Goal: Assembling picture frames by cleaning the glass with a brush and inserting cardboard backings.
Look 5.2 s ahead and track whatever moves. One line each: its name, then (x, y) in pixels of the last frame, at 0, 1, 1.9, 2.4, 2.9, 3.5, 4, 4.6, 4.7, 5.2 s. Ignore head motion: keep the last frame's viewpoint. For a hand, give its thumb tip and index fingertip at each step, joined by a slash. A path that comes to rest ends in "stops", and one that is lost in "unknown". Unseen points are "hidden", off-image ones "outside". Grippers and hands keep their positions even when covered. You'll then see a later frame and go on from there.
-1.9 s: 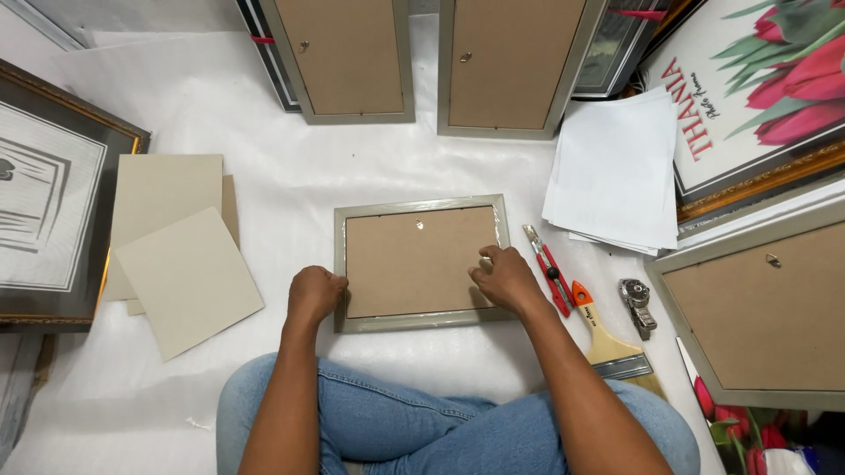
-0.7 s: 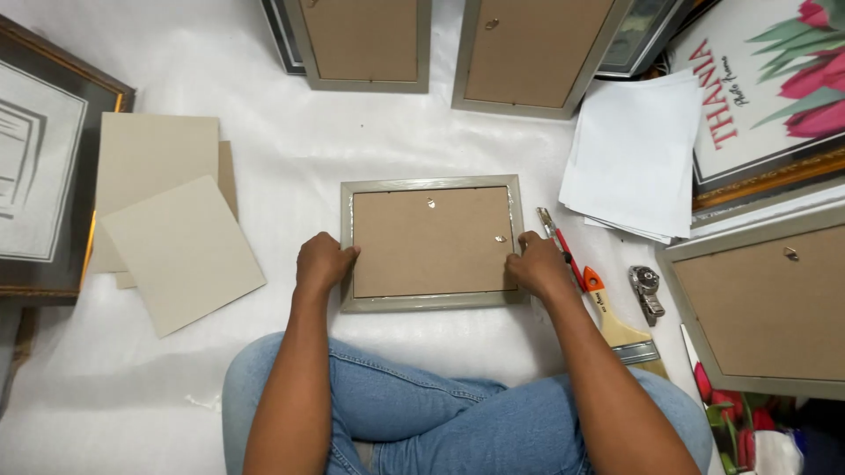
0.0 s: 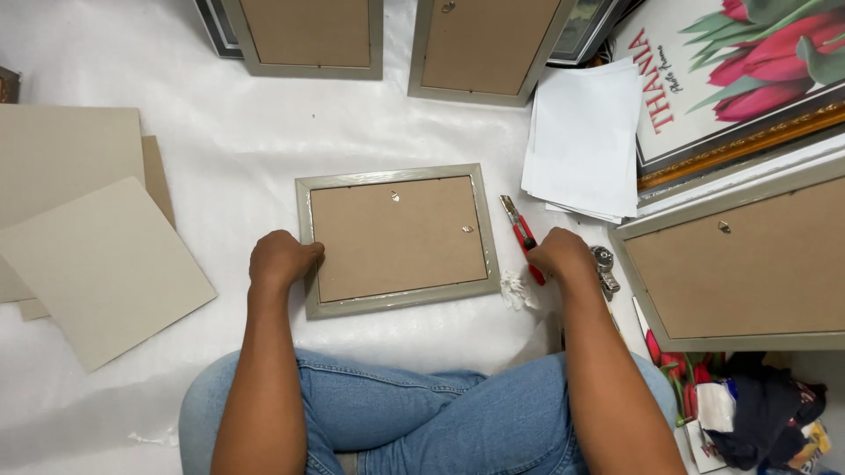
white picture frame with tulip print and brown backing: (397, 239) (394, 240) (398, 239) (436, 211) (458, 176) (486, 194) (413, 194) (389, 210) stops
wide paintbrush with orange-tipped handle: (591, 316) (591, 316) (591, 316) (591, 316) (591, 316) (591, 316) (591, 316) (591, 316) (591, 316) (560, 315)
left hand: (323, 249)/(295, 255) (327, 253)/(314, 261) (323, 240)/(295, 246) (352, 235)/(315, 227) (395, 246)/(364, 220) (467, 227)/(426, 189) (437, 214)/(398, 153) (401, 211)/(369, 152) (404, 213)/(374, 153) (408, 217)/(375, 156)
right hand: (540, 263)/(546, 254) (490, 255)/(478, 229) (479, 250)/(494, 238) (533, 220)/(541, 204) (545, 245)/(548, 171) (542, 221)/(508, 173) (522, 228)/(525, 228) (534, 246)/(536, 241) (561, 234)/(556, 227) (546, 300)/(552, 282)

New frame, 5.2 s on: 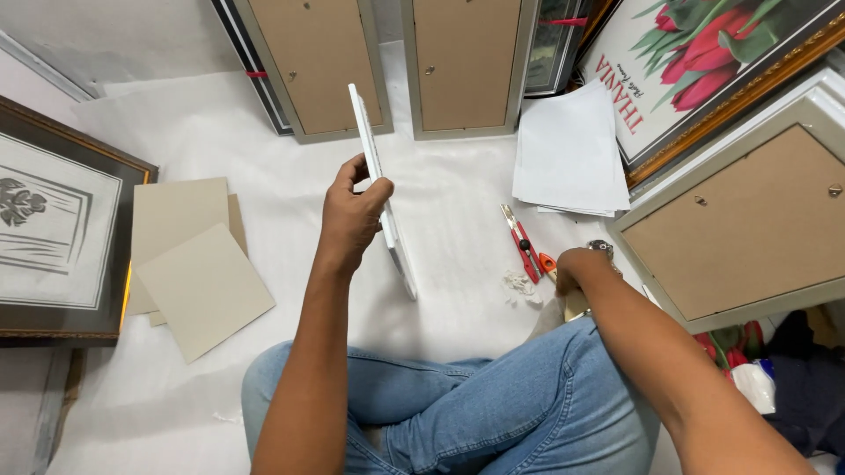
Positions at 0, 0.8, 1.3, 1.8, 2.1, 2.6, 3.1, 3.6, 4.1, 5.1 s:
wide paintbrush with orange-tipped handle: (570, 298) (496, 246) (462, 271) (467, 203) (436, 182) (452, 237) (430, 188) (448, 173) (410, 156) (447, 268)
left hand: (389, 188)/(372, 160) (411, 181)/(391, 154) (380, 185)/(364, 158) (375, 177)/(361, 159) (376, 165)/(368, 153) (371, 171)/(358, 155) (376, 175)/(359, 155) (373, 181)/(356, 160) stops
right hand: (565, 294)/(571, 280) (534, 252)/(517, 220) (471, 262)/(468, 254) (481, 193)/(477, 190) (460, 173)/(449, 173) (457, 224)/(460, 222) (451, 186)/(444, 186) (468, 172)/(464, 176) (433, 152)/(426, 161) (456, 262)/(461, 258)

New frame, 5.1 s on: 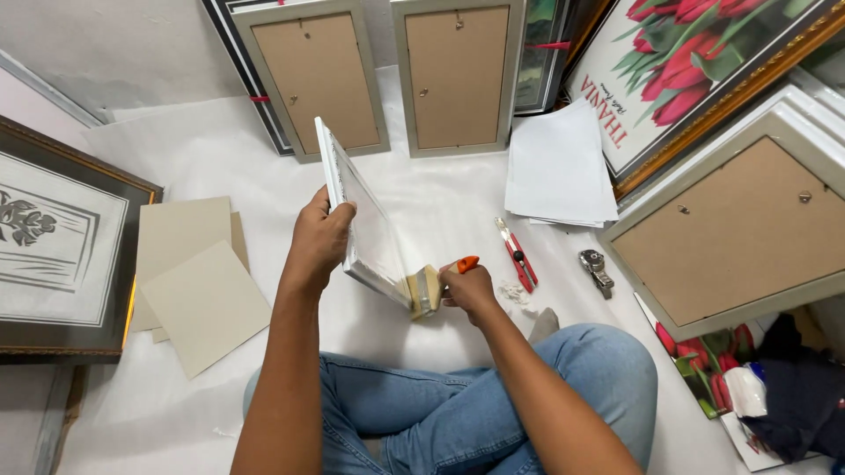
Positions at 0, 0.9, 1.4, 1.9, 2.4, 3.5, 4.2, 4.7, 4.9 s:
white picture frame with tulip print and brown backing: (360, 222) (358, 222) (361, 218) (358, 203) (362, 203) (369, 210) (381, 289) (439, 251) (526, 206)
wide paintbrush with orange-tipped handle: (433, 286) (416, 202) (387, 141) (433, 202) (437, 284) (466, 301) stops
left hand: (352, 209)/(336, 185) (345, 206)/(335, 187) (339, 187)/(349, 183) (328, 185)/(338, 180) (342, 182)/(340, 176) (380, 253)/(365, 202) (303, 274)/(328, 260) (340, 257)/(350, 269) (345, 262)/(355, 274)
right hand: (442, 281)/(448, 276) (435, 185)/(433, 185) (406, 122)/(411, 122) (441, 197)/(445, 193) (435, 273)/(438, 275) (433, 202)/(405, 157) (407, 270)/(398, 272) (488, 222)/(478, 210) (599, 184)/(609, 171)

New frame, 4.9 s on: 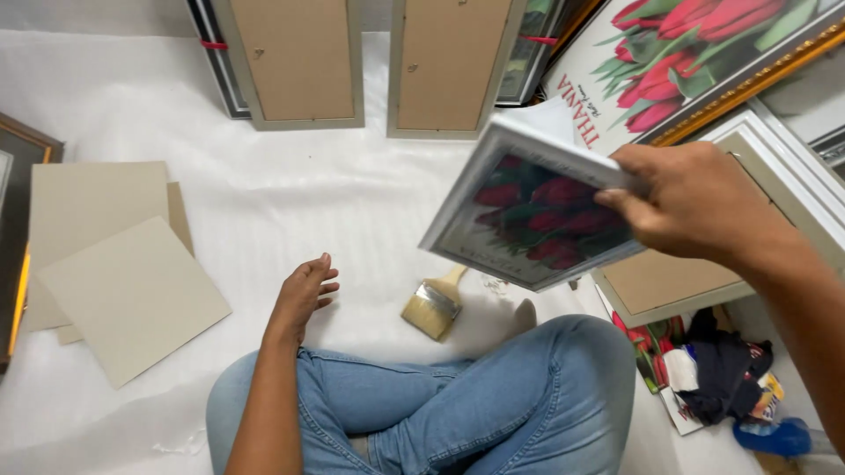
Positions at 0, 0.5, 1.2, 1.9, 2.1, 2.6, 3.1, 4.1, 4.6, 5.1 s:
white picture frame with tulip print and brown backing: (539, 211) (692, 234) (678, 250) (665, 243) (665, 237) (663, 234) (663, 231) (652, 241) stops
gray-edged picture frame with brown backing: (294, 55) (294, 55) (294, 55) (294, 55) (294, 55) (294, 55) (294, 55) (294, 55) (294, 55) (285, 34)
left hand: (326, 255)/(330, 266) (507, 299)/(500, 268) (496, 321)/(485, 307) (492, 319)/(483, 306) (490, 316)/(482, 305) (491, 316)/(481, 305) (495, 314)/(485, 303) (409, 239)/(403, 227) (365, 58)/(365, 20) outside
right hand: (615, 196)/(624, 184) (782, 227)/(811, 232) (758, 240)/(776, 236) (741, 232)/(754, 233) (747, 228)/(769, 215) (760, 206)/(778, 197) (752, 206)/(786, 192) (396, 232)/(413, 221) (404, 221)/(409, 225) (406, 217)/(405, 224)

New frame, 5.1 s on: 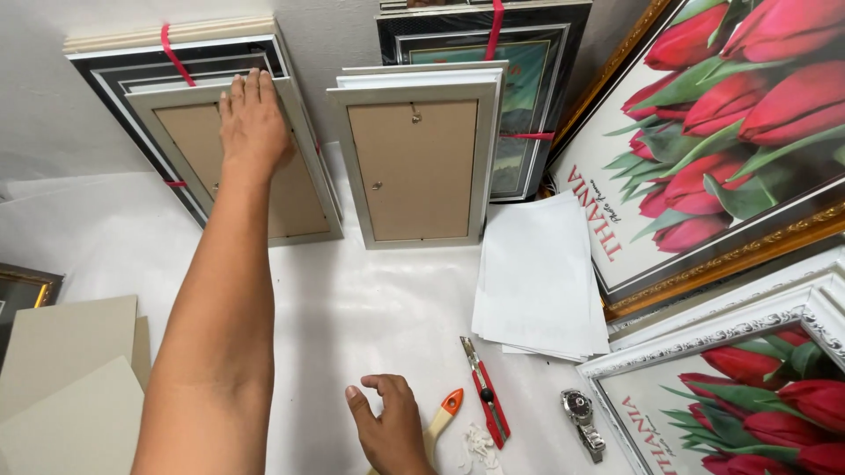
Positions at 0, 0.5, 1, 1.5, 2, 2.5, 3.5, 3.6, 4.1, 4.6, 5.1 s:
gray-edged picture frame with brown backing: (244, 166) (222, 209) (219, 362) (305, 405) (322, 382) (328, 371) (348, 377) (352, 376) (364, 393) stops
red utility knife: (485, 392) (485, 392) (485, 392) (485, 392) (485, 392) (485, 392) (488, 385) (494, 389) (467, 351) (437, 342) (438, 344)
left hand: (270, 131)/(260, 74) (246, 180)/(230, 172) (51, 352)/(38, 349) (189, 383)/(183, 380) (220, 378)/(205, 367) (234, 373)/(214, 361) (232, 385)/(220, 365) (235, 386)/(226, 363) (271, 395)/(254, 374) (264, 392)/(251, 373) (265, 391)/(251, 373)
right hand: (354, 389)/(363, 387) (354, 390)/(367, 383) (393, 371)/(414, 344) (382, 402)/(399, 376) (388, 391)/(409, 353) (412, 397)/(417, 361) (478, 432)/(483, 429) (482, 410)/(501, 406) (438, 365)/(456, 351) (422, 363)/(425, 329) (429, 368)/(425, 336)

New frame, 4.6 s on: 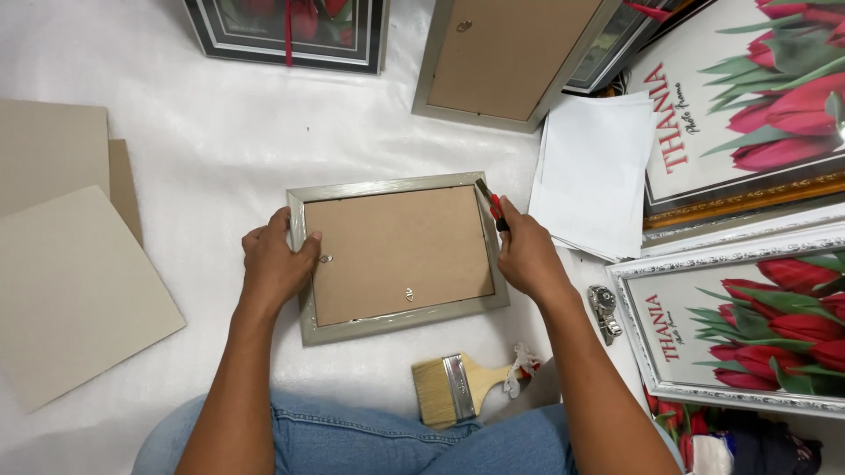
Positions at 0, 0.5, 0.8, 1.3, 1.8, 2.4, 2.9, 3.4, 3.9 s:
gray-edged picture frame with brown backing: (397, 256) (397, 257) (398, 256) (400, 256) (402, 252) (397, 243) (399, 242) (387, 244) (382, 246)
red utility knife: (499, 219) (496, 221) (503, 251) (514, 282) (522, 285) (462, 252) (337, 233) (324, 255) (340, 336)
left hand: (314, 241)/(287, 219) (315, 241)/(287, 219) (316, 239)/(286, 219) (315, 237)/(284, 216) (305, 245)/(274, 230) (303, 251)/(292, 258) (298, 248)/(291, 253) (288, 255)/(291, 254) (291, 258)/(294, 254)
right hand: (508, 236)/(506, 202) (507, 243)/(500, 210) (517, 276)/(505, 246) (529, 307)/(518, 288) (533, 301)/(525, 284) (478, 274)/(463, 249) (324, 263)/(324, 229) (305, 288)/(306, 259) (327, 377)/(322, 348)

